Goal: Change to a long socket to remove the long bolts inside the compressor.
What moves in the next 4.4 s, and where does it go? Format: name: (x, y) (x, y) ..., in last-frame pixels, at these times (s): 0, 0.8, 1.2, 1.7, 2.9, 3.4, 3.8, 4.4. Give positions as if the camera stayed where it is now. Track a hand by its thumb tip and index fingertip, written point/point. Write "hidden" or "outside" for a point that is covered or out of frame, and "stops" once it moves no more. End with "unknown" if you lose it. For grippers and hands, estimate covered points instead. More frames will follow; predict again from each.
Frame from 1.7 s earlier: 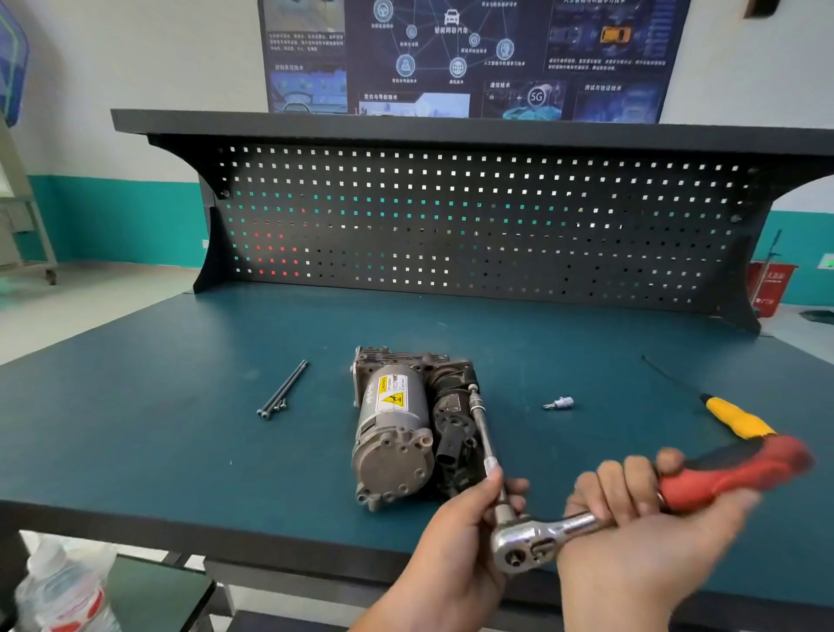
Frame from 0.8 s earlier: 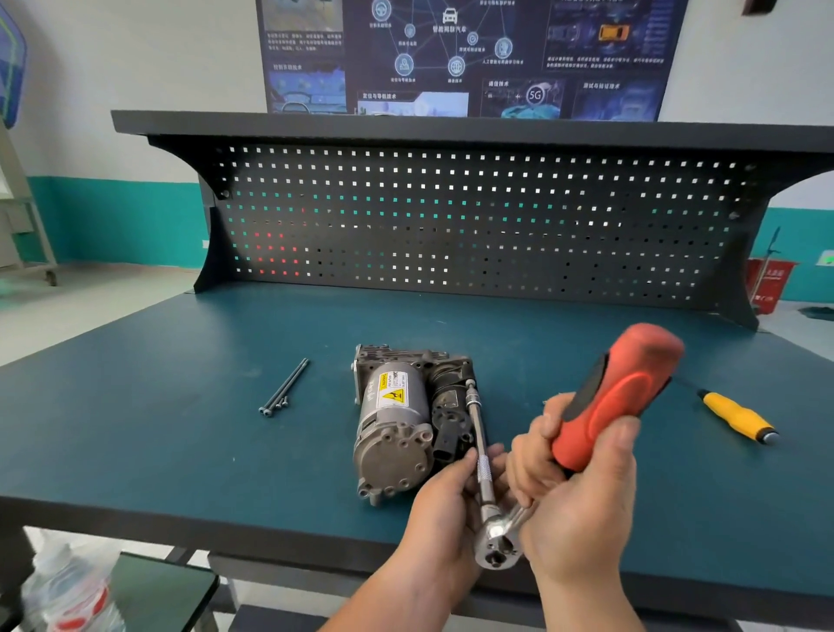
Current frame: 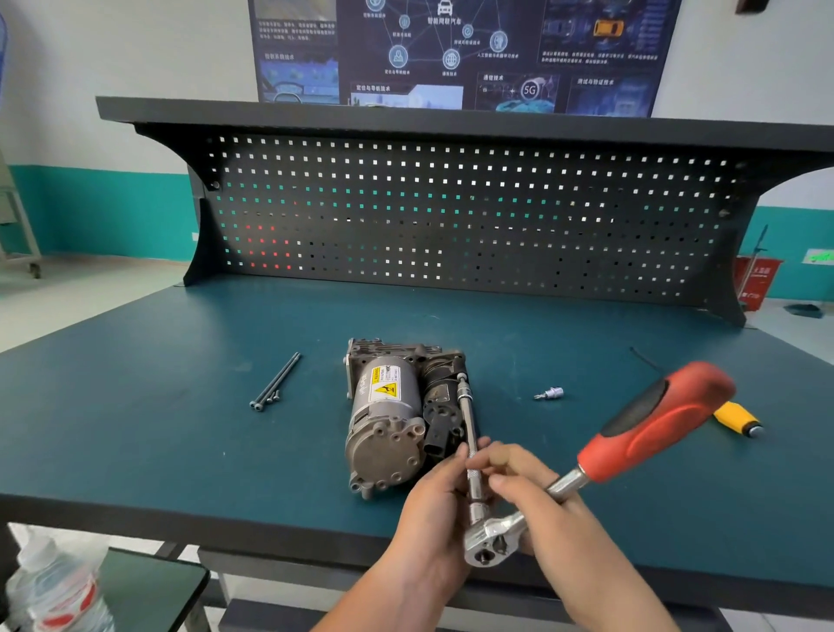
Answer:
red-handled ratchet wrench with extension: (558, 490) (608, 551) (725, 466) (676, 452) (645, 482) (643, 471) stops
black plastic dryer cylinder: (443, 421) (443, 421) (443, 421) (443, 421) (443, 421) (443, 421) (470, 428) (473, 434)
short steel bolt: hidden (464, 380) hidden hidden hidden hidden (470, 381) (494, 412)
left hand: (479, 453)/(500, 450) (475, 442)/(503, 443) (472, 440)/(504, 438) (566, 490)/(545, 425) (598, 463)/(600, 442) (540, 411)/(561, 407) (492, 472)/(496, 393) (493, 441)/(496, 386)
right hand: (475, 471)/(461, 473) (506, 548)/(473, 551) (663, 457)/(610, 457) (630, 446)/(599, 436) (717, 471)/(703, 480) (484, 401)/(489, 411) (460, 377)/(473, 389) (502, 418)/(508, 440)

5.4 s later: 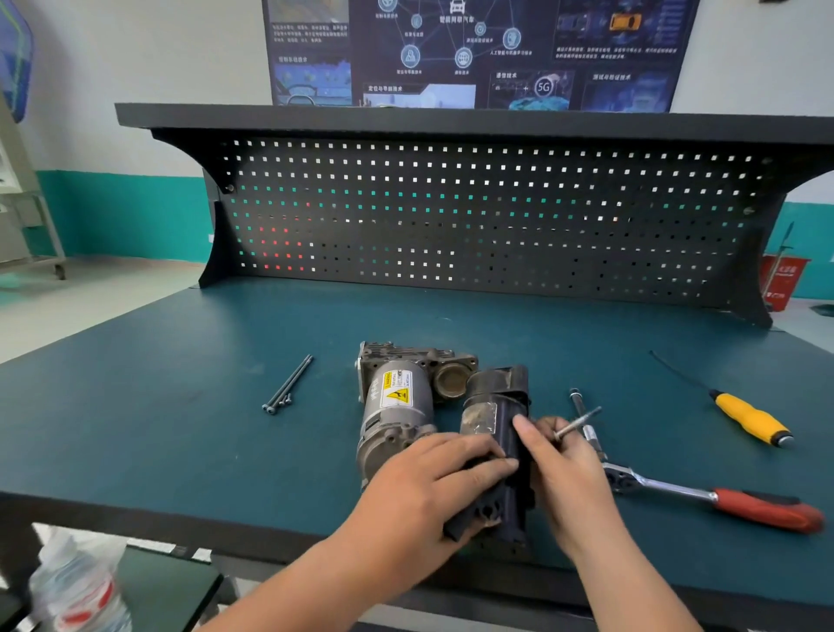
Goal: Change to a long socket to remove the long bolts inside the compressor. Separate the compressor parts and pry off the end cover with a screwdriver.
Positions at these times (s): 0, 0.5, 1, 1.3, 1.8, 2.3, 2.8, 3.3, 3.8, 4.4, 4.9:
black plastic dryer cylinder: (495, 450) (324, 433) (182, 419) (86, 422) (98, 367) (257, 353) (248, 353) (249, 355) (260, 357) stops
small chrome bit socket: (492, 410) (492, 410) (492, 410) (492, 410) (492, 410) (492, 410) (492, 410) (492, 410) (494, 485) stops
short steel bolt: (577, 424) (527, 404) (495, 341) (203, 337) (232, 321) (233, 358) (234, 399) (214, 424) stops
metal coil spring: hidden hidden (436, 377) (225, 403) (183, 415) stops
small black plastic bracket: hidden hidden hidden hidden hidden hidden hidden hidden hidden (247, 318) (336, 345)
right hand: (514, 420)/(544, 439) (477, 436)/(505, 429) (419, 361)/(443, 360) (199, 402)/(225, 379) (217, 324)/(239, 336) (324, 355)/(320, 382) (207, 399)/(234, 407) (177, 452)/(211, 421) (466, 475)/(451, 448) (469, 490)/(468, 477) (462, 490)/(456, 449)

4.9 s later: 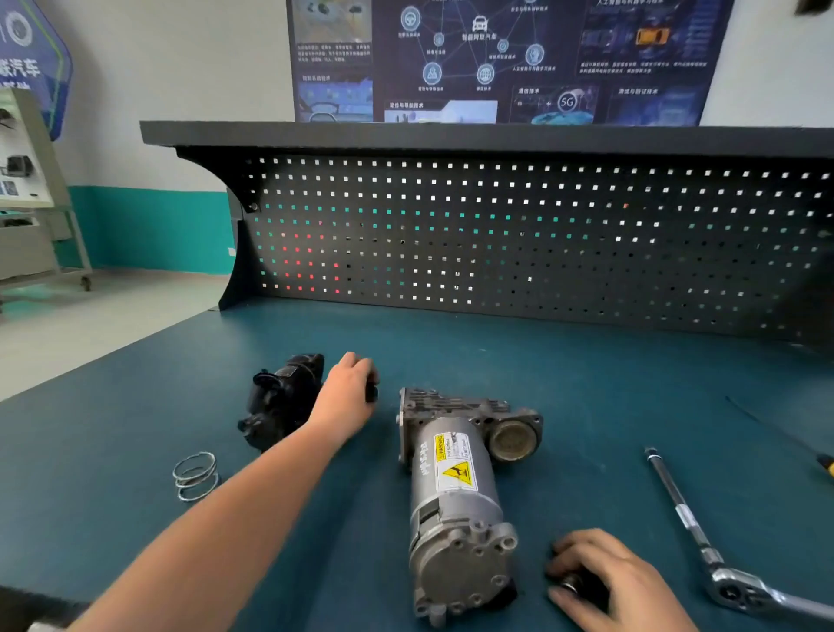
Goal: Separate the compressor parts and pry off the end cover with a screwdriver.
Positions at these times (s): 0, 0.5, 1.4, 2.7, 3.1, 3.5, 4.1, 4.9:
silver compressor motor body: (455, 485) (455, 485) (455, 485) (455, 485) (476, 493) (510, 512) (484, 499) (489, 514)
small chrome bit socket: (572, 584) (567, 579) (683, 530) (766, 462) stops
small black plastic bracket: (370, 388) (375, 413) (360, 411) stops
left hand: (368, 398)/(372, 380) (380, 414)/(392, 401) outside/(640, 589) (470, 587)/(403, 493) (479, 627)/(459, 523) (480, 580)/(480, 515) (420, 472)/(391, 442) (583, 593)/(569, 481)
right hand: (537, 595)/(533, 546) (540, 590)/(538, 574) (657, 527)/(664, 521) (493, 560)/(495, 502) (498, 579)/(507, 515) (526, 599)/(575, 523) (555, 608)/(579, 511) (597, 471)/(589, 469)

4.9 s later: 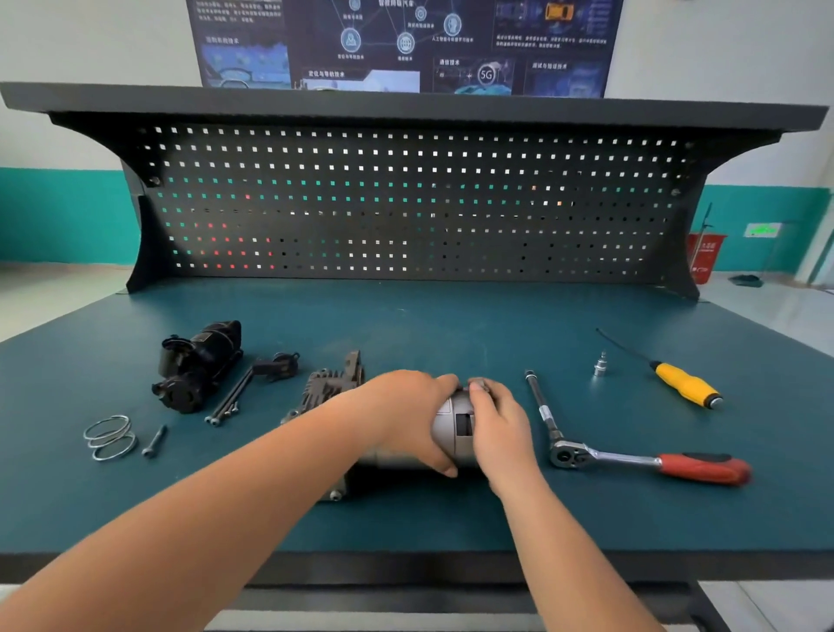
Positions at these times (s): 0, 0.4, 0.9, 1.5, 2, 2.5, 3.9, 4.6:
left hand: (456, 472)/(451, 395) (460, 463)/(449, 392) (469, 442)/(452, 364) unknown
right hand: (471, 383)/(464, 382) (483, 368)/(475, 370) (690, 394)/(716, 393) unknown

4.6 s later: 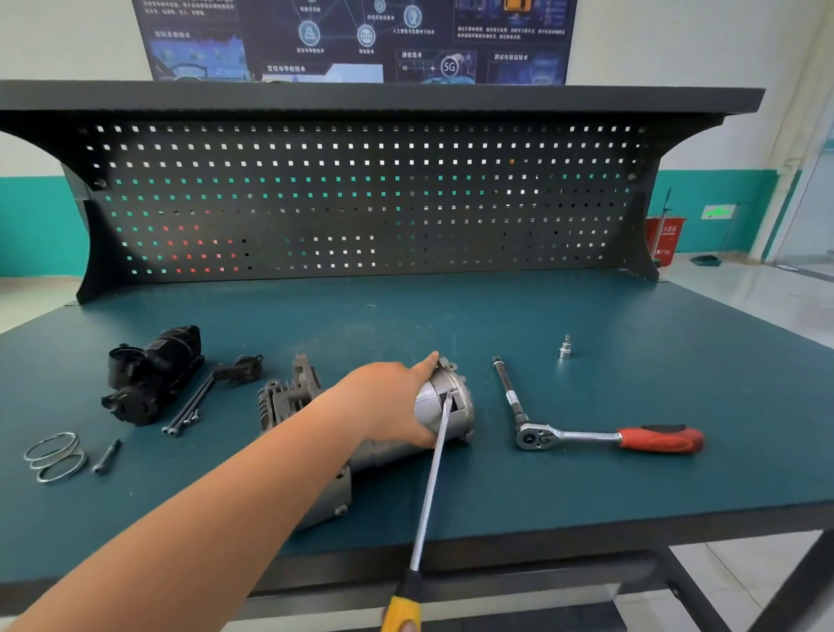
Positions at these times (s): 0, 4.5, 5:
silver compressor motor body: hidden (383, 416) (349, 431)

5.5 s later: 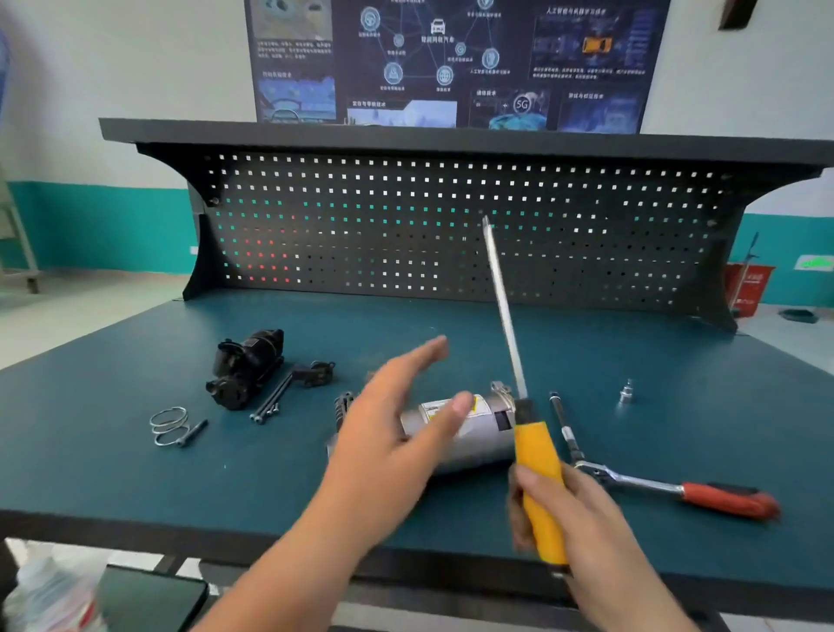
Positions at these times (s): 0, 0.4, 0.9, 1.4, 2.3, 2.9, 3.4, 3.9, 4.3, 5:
silver compressor motor body: (430, 440) (428, 443) (419, 435) (404, 432) (405, 429) (404, 425) (405, 429) stops
yellow-handled screwdriver: (529, 430) (537, 343) (552, 360) (534, 370) (392, 498) (417, 479) (449, 473) (756, 427) (769, 450) (769, 450)
left hand: (470, 408)/(460, 351) (379, 446)/(336, 434) (362, 445)/(320, 407) (350, 485)/(319, 402) (365, 440)/(336, 406) (364, 441)/(341, 411) (363, 441)/(344, 412) (362, 442)/(341, 406) (361, 441)/(344, 406) (354, 434)/(343, 409)
right hand: (490, 492)/(498, 507) (497, 358)/(505, 365) (509, 383)/(519, 377) (488, 390)/(500, 388) (363, 518)/(378, 517) (386, 472)/(429, 485) (422, 469)/(464, 481) (748, 414)/(753, 418) (612, 373)/(617, 361) (487, 391)/(472, 386)

